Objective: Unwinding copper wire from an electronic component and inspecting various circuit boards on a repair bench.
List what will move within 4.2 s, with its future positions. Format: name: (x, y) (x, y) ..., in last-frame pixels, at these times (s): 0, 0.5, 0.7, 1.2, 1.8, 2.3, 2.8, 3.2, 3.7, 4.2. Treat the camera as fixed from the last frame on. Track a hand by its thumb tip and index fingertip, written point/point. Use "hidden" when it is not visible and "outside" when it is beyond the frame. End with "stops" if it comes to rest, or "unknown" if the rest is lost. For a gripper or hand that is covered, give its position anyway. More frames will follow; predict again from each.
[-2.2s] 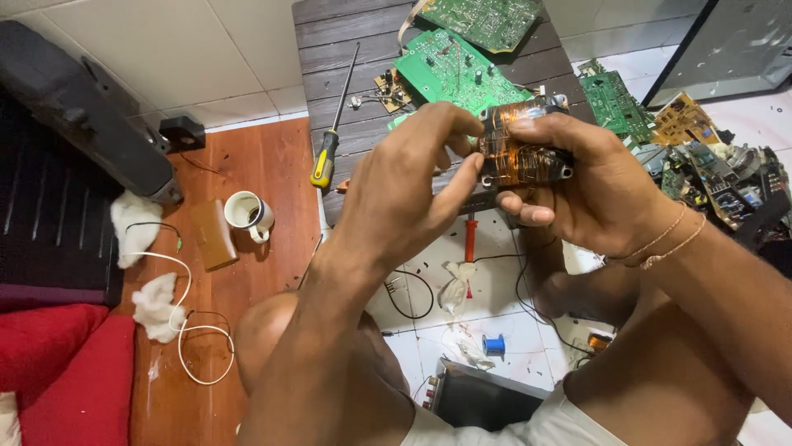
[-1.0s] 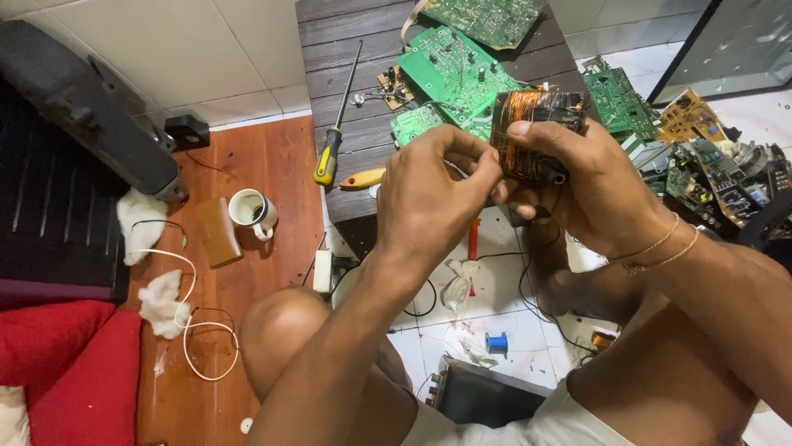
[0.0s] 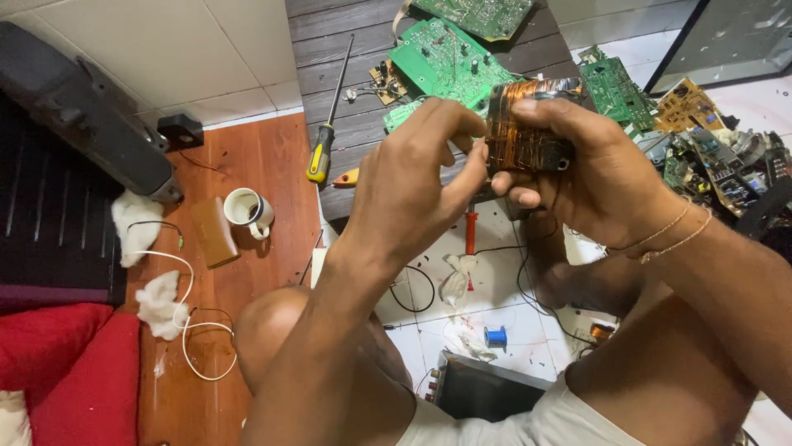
left hand: (478, 151)/(474, 137) (482, 146)/(479, 151) (481, 146)/(476, 146) (469, 138)/(474, 127) (475, 141)/(470, 153) (480, 140)/(470, 153) (474, 140)/(466, 163) (488, 140)/(485, 164) (488, 145)/(484, 156) (473, 136)/(471, 139)
right hand: (532, 110)/(502, 120) (533, 109)/(503, 115) (531, 109)/(502, 117) (523, 114)/(498, 120) (533, 109)/(505, 112) (524, 115)/(499, 127) (518, 118)/(497, 136) (521, 116)/(497, 141) (530, 111)/(503, 122) (523, 117)/(497, 125)

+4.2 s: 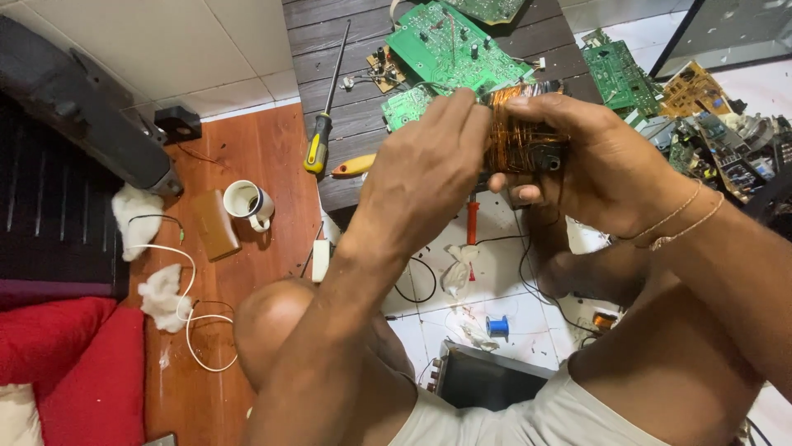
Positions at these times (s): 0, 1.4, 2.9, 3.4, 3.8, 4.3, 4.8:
black component wound with copper wire: (525, 128) (525, 130) (525, 131) (527, 130) (522, 140) (508, 125) (494, 102)
left hand: (471, 129)/(469, 132) (478, 145)/(474, 152) (475, 141)/(473, 161) (488, 150)/(489, 161) (486, 167)/(477, 163) (468, 141)/(458, 137) (464, 118)/(456, 111)
right hand: (522, 109)/(496, 118) (517, 114)/(490, 126) (527, 98)/(494, 120) (527, 97)/(496, 123) (522, 101)/(497, 126) (510, 77)/(492, 102) (484, 32)/(465, 74)

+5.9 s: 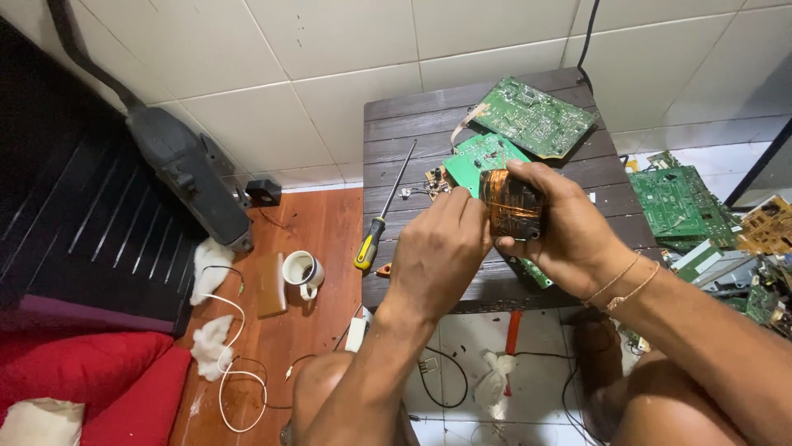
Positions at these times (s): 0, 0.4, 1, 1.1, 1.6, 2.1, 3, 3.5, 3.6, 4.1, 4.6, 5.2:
black component wound with copper wire: (512, 203) (523, 196) (520, 202) (521, 202) (518, 206) (522, 214) (533, 210) (530, 214) (530, 216) (536, 214) (528, 213) (533, 218)
left hand: (475, 212)/(475, 218) (486, 221)/(487, 222) (482, 207)/(487, 220) (480, 203)/(489, 218) (483, 218)/(483, 220) (482, 216)/(485, 222) (498, 218)/(501, 224) (496, 223)/(499, 227) (496, 219)/(496, 231) (491, 208)/(496, 237) (495, 218)/(507, 236) (510, 239)/(492, 232)
right hand: (512, 150)/(502, 170) (534, 139)/(522, 163) (514, 159)/(499, 177) (514, 160)/(500, 179) (504, 167)/(499, 186) (514, 165)/(499, 185) (525, 159)/(513, 182) (527, 163)/(511, 187) (531, 164)/(514, 188) (531, 162)/(518, 186) (535, 184)/(509, 192) (542, 178)/(521, 190)

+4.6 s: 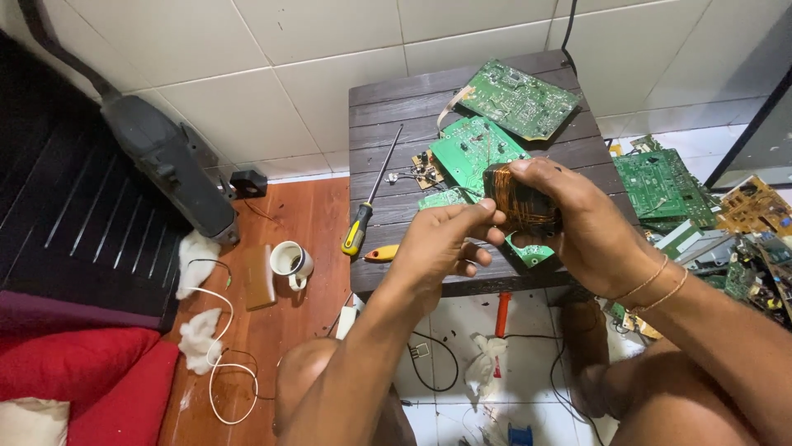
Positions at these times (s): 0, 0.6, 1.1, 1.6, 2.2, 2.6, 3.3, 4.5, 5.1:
black component wound with copper wire: (520, 198) (524, 203) (531, 196) (526, 196) (529, 200) (546, 187) (778, 318) hidden hidden
left hand: (486, 204)/(498, 222) (502, 225)/(483, 218) (489, 202)/(500, 222) (492, 213)/(497, 216) (493, 211)/(489, 212) (495, 193)/(482, 193) (469, 190)/(455, 193) (404, 211)/(401, 212) (351, 193)/(356, 190)
right hand: (527, 168)/(500, 177) (533, 162)/(512, 175) (540, 159)/(511, 171) (532, 166)/(512, 173) (536, 160)/(515, 173) (561, 143)/(526, 152) outside/(775, 290) unknown

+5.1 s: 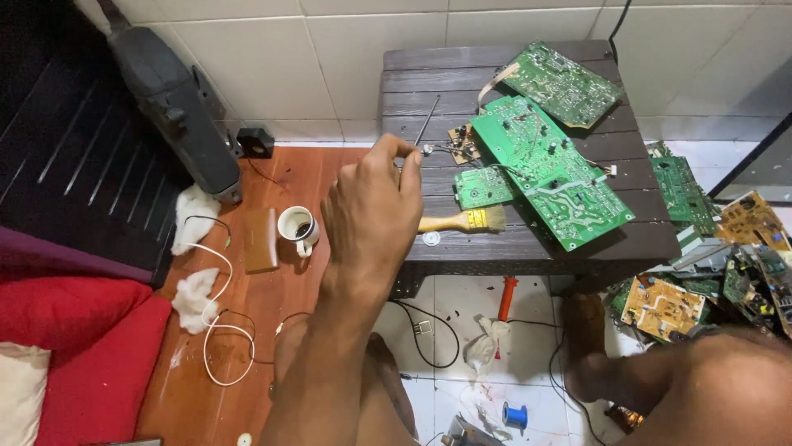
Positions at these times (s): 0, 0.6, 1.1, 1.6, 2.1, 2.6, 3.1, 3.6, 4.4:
small green and brown circuit board with wires: (484, 187) (484, 187) (484, 187) (477, 177) (487, 162) (513, 171) (514, 170) (517, 161) (504, 231)
large bright green circuit board: (548, 171) (544, 175) (544, 160) (535, 177) (590, 175) stops
left hand: (409, 162)/(411, 160) (388, 113)/(380, 89) (384, 139)/(382, 129) (390, 175)/(390, 167) (435, 203)/(425, 205) (502, 213)/(479, 192) (516, 196)/(495, 177) (483, 170)/(489, 170) (480, 225)/(472, 221)

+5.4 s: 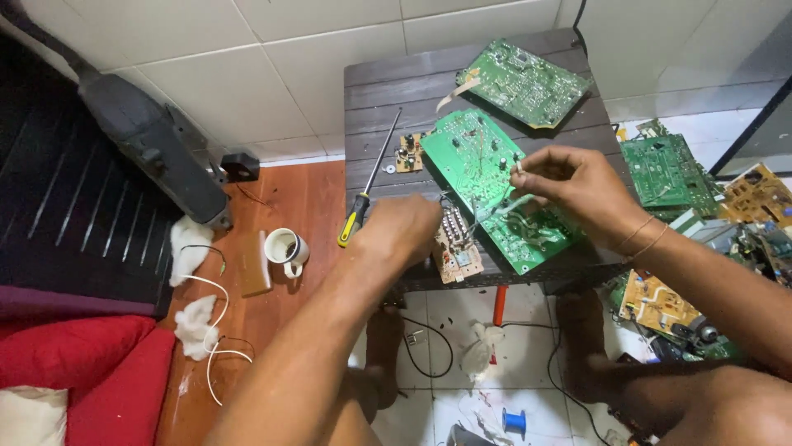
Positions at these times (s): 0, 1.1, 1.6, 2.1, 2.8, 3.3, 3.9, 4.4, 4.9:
small green and brown circuit board with wires: (455, 243) (445, 247) (446, 252) (445, 251) (443, 251) (444, 251) (445, 250) (440, 251) (439, 243)
left hand: (425, 234)/(420, 231) (469, 177)/(475, 168) (474, 187)/(478, 185) (472, 197)/(477, 201) (482, 191)/(483, 186) (482, 188)/(484, 188) (478, 192)/(479, 190) (467, 188)/(466, 196) (415, 190)/(413, 206)
right hand: (518, 181)/(517, 171) (544, 175)/(540, 170) (520, 181)/(514, 159) (486, 186)/(477, 169) (497, 182)/(490, 168) (495, 188)/(489, 172) (504, 187)/(504, 173) (515, 181)/(510, 167) (493, 191)/(489, 181)

